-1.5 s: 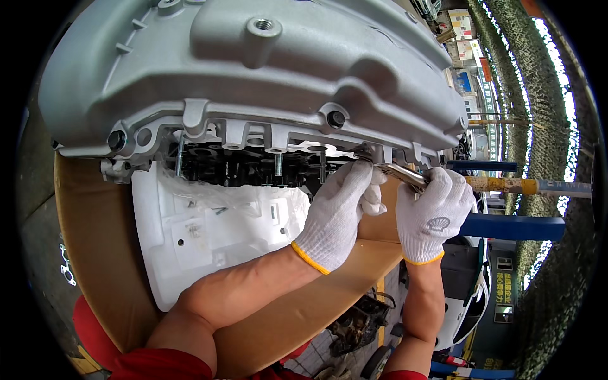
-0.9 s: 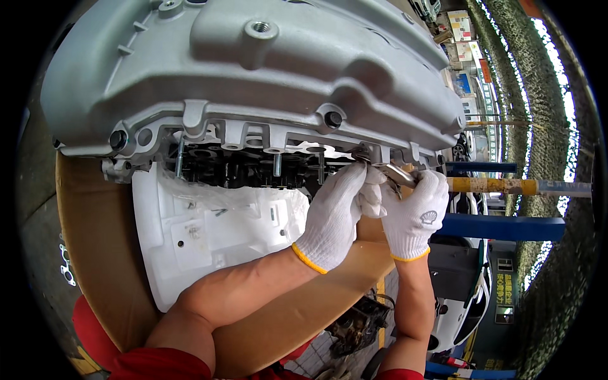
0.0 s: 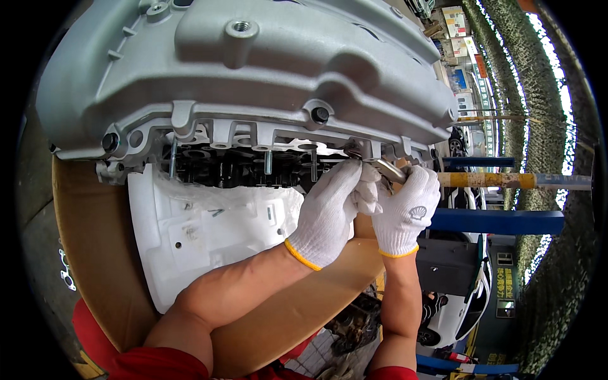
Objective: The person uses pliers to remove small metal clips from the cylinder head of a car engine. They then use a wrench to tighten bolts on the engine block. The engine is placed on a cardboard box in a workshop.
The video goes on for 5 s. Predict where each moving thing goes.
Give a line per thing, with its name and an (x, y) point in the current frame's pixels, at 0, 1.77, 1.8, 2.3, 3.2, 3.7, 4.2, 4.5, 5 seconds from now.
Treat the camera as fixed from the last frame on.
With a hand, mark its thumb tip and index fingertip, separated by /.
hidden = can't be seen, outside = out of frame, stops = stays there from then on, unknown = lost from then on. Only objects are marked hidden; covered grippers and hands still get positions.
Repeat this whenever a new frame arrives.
silver locking pliers: (388, 170) (389, 173) (389, 173) (390, 171) (394, 195) (407, 183) (379, 204) (367, 211) (357, 207)
left hand: (348, 162)/(371, 174) (353, 160)/(369, 175) (353, 161)/(369, 175) (353, 164)/(368, 175) (393, 210)/(381, 197) (434, 193)/(424, 194) (392, 182)/(408, 198) (377, 194)/(395, 203) (367, 192)/(387, 198)
right hand: (387, 179)/(404, 170) (388, 183)/(407, 176) (386, 183)/(406, 176) (392, 181)/(411, 174) (402, 210)/(410, 204) (431, 212)/(438, 192) (387, 256)/(402, 225) (358, 276)/(418, 219) (338, 264)/(397, 222)

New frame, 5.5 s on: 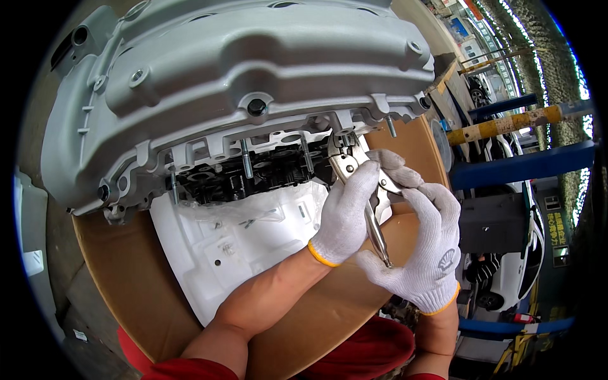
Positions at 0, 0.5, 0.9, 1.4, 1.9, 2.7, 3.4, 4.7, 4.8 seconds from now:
silver locking pliers: (367, 187) (364, 177) (365, 171) (374, 152) (390, 142) (387, 148) (393, 151) (387, 146) (394, 146)
left hand: (370, 164)/(397, 160) (358, 149)/(376, 144) (358, 138)/(372, 151) (349, 153)/(361, 170) (329, 137)/(361, 143) (337, 141)/(366, 148) (341, 145)/(369, 145) stops
right hand: (371, 249)/(413, 187) (359, 224)/(392, 166) (357, 190)/(390, 154) (403, 177)/(418, 142) (437, 156)/(435, 117) (398, 167)/(413, 138) (403, 167)/(422, 134) (382, 164)/(406, 136) (405, 162)/(424, 130)

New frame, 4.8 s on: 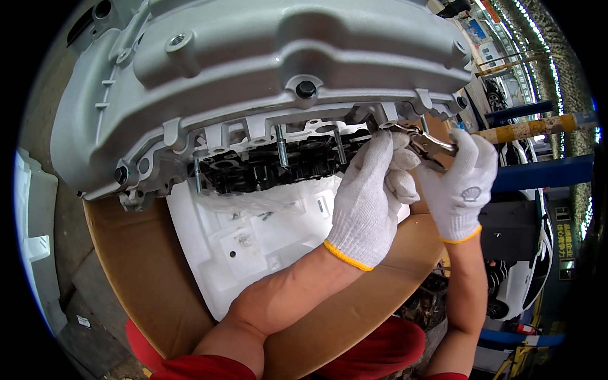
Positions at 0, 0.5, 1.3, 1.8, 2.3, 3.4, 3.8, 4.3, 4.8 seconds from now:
silver locking pliers: (423, 143) (428, 137) (427, 138) (423, 142) (433, 134) (434, 132) (424, 139) (434, 132) (426, 135)
right hand: (431, 161)/(452, 129) (451, 150)/(462, 125) (449, 150)/(462, 122) (422, 155)/(444, 133) (458, 147)/(467, 116) (468, 145)/(472, 112) (426, 152)/(446, 133) (464, 146)/(470, 116) (441, 150)/(458, 124)

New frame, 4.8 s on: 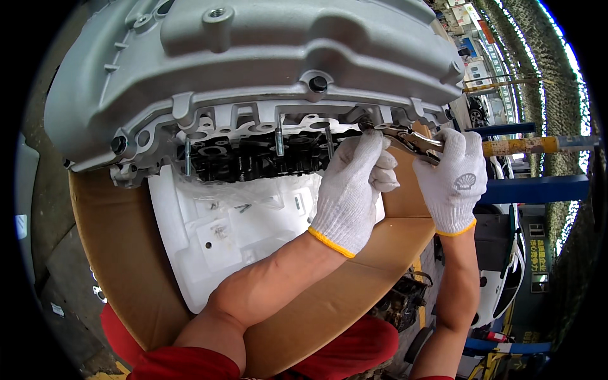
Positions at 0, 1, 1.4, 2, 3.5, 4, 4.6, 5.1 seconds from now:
silver locking pliers: (412, 142) (397, 188) (412, 207) (392, 206) (365, 180) (348, 155) (344, 152) (349, 152)
left hand: (372, 132)/(377, 146) (406, 205)/(397, 197) (421, 220)/(418, 199) (342, 180)/(312, 185) (207, 265)/(191, 252) (183, 281)/(185, 272) (210, 315)/(201, 291) (235, 319)/(193, 299)
right hand: (425, 157)/(443, 134) (380, 222)/(403, 185) (394, 201)/(411, 187) (399, 214)/(404, 204) (366, 203)/(350, 187) (339, 178)/(319, 159) (326, 175)/(312, 158) (331, 170)/(320, 159)

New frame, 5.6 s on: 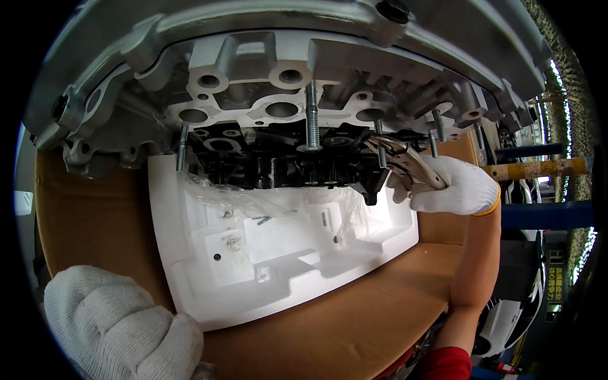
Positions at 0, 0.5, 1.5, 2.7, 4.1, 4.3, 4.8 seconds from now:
silver locking pliers: (411, 165) (402, 166) (409, 161) (399, 164) (402, 155) (393, 156) (376, 156)
left hand: (219, 374)/(169, 336) (196, 368)/(196, 326) (228, 369)/(172, 331) (217, 370)/(179, 331) (201, 357)/(178, 318) (205, 357)/(180, 320) (200, 347)/(189, 325)
right hand: (412, 203)/(403, 187) (390, 197)/(386, 188) (405, 202)/(404, 181) (386, 200)/(379, 185) (385, 186)/(393, 171) (371, 185)/(378, 167) (333, 181)/(335, 185)

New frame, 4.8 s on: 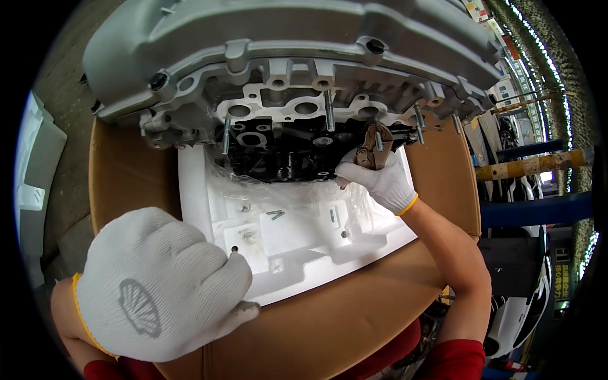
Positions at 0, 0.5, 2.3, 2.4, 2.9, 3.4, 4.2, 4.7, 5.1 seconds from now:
silver locking pliers: (375, 149) (355, 144) (364, 139) (360, 142) (318, 152) (342, 162) (329, 160) (345, 165) (342, 161)
left hand: (230, 307)/(225, 280) (317, 222)/(296, 189) (362, 183)/(327, 171) (348, 208)/(312, 187) (220, 277)/(205, 245) (228, 312)/(216, 269) (230, 316)/(222, 277) (236, 323)/(230, 278) (234, 324)/(227, 278)
right hand: (341, 171)/(342, 175) (333, 169)/(331, 170) (338, 161)/(331, 148) (338, 151)/(326, 149) (297, 127)/(279, 131) (303, 165)/(311, 170) (302, 154)/(298, 155) (311, 168)/(316, 172) (308, 161)/(310, 158)

